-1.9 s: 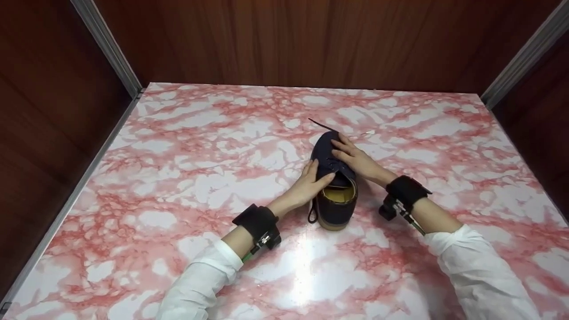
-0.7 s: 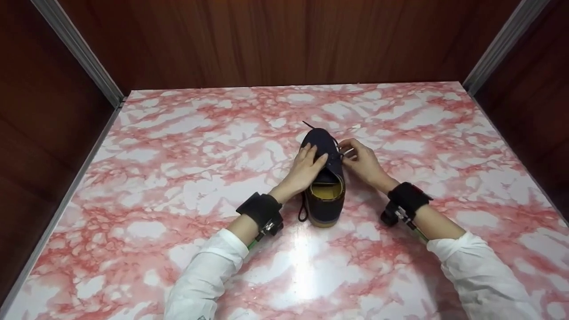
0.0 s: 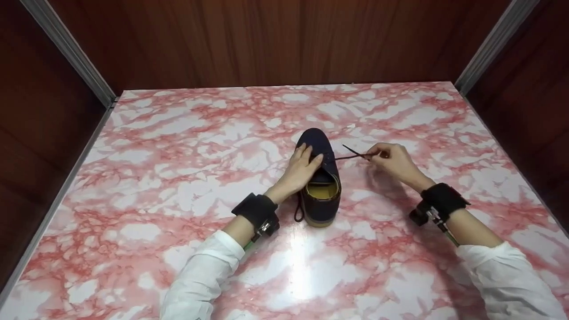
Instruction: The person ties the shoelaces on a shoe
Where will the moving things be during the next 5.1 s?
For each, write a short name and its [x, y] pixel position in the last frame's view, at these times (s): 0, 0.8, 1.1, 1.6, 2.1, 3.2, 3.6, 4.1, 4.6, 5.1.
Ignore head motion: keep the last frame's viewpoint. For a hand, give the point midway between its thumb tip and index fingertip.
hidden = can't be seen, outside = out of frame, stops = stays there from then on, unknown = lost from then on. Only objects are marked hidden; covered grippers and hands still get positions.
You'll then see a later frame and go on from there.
dark navy shoelace: [336, 159] [322, 160] [318, 160] [317, 161] [317, 160] [320, 160] stops
left hand: [320, 148] [300, 155] [302, 164] [288, 160] [250, 158] [304, 159] [306, 153] [310, 146] stops
right hand: [373, 154] [379, 160] [361, 157] [349, 156] [345, 158] [355, 156] [352, 163] [351, 174] [347, 172] [350, 154]

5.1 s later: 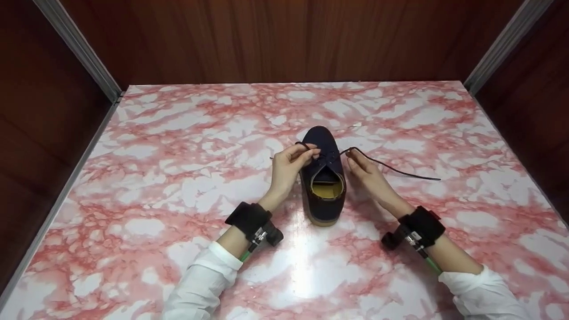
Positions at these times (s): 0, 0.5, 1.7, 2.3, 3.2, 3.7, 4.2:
dark navy shoelace: [326, 156] [328, 156] [330, 150] [332, 143] [320, 139] [316, 140] [320, 144]
left hand: [315, 148] [316, 147] [327, 141] [337, 143] stops
right hand: [356, 154] [357, 143] [347, 132] [338, 123] [302, 124] [299, 126] [324, 118]

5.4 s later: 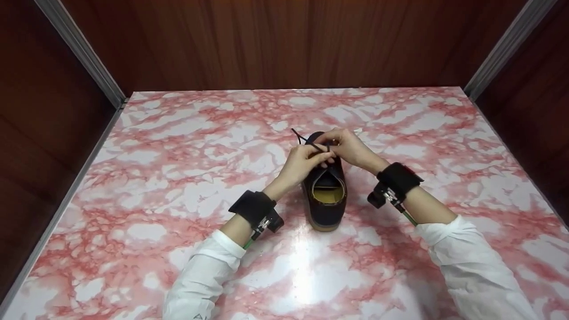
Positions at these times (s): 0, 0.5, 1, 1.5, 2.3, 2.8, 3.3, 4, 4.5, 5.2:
right hand: [323, 145] [331, 131] [346, 120] [360, 127] [369, 126] [356, 126] [345, 128] [340, 132] [341, 136] [347, 142]

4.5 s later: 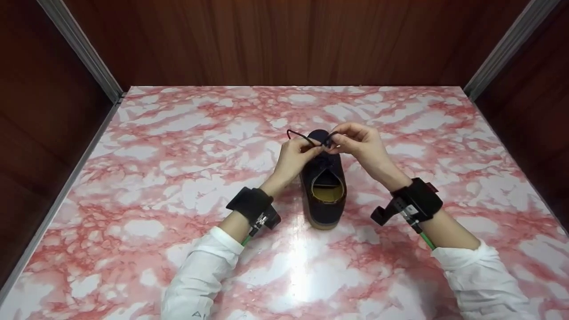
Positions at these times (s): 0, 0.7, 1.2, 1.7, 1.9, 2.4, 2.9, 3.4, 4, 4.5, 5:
dark navy shoelace: [325, 143] [329, 146] [331, 156] [330, 159] [328, 158] [327, 158] [329, 159] [325, 161] [324, 162] stops
left hand: [326, 143] [327, 144] [328, 144] [329, 145] [329, 145] [327, 147] [325, 150] [322, 153] [320, 155] stops
right hand: [341, 134] [346, 140] [348, 153] [347, 155] [342, 157] [335, 158] [356, 146] [345, 139] [329, 151] [326, 156] [325, 158]

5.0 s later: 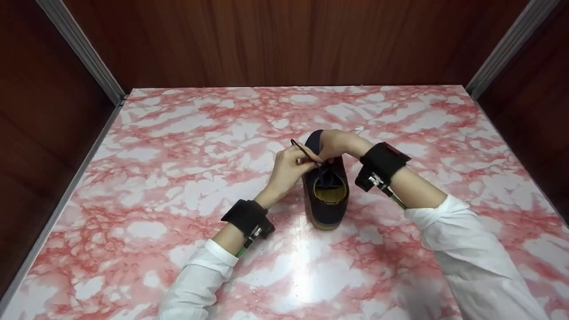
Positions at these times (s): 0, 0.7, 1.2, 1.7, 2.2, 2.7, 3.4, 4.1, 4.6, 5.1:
right hand: [326, 158] [324, 150] [348, 140] [376, 145] [367, 155] [347, 153] [361, 154] [386, 151] [400, 152] [408, 153]

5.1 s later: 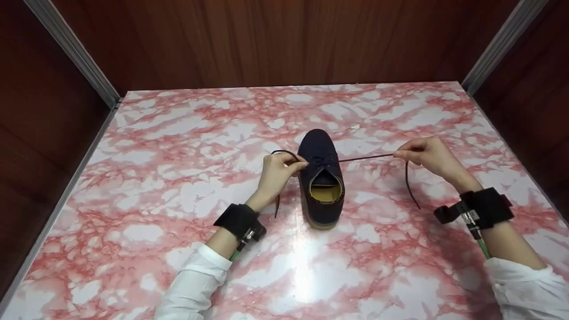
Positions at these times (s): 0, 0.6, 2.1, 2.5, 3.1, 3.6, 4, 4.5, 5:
left hand: [309, 160] [308, 163] [302, 166] [303, 164] [317, 153] [320, 156] [323, 153] stops
right hand: [403, 151] [410, 148] [419, 155] [417, 155] [409, 162] [407, 144] [400, 127] [383, 110] [367, 100]

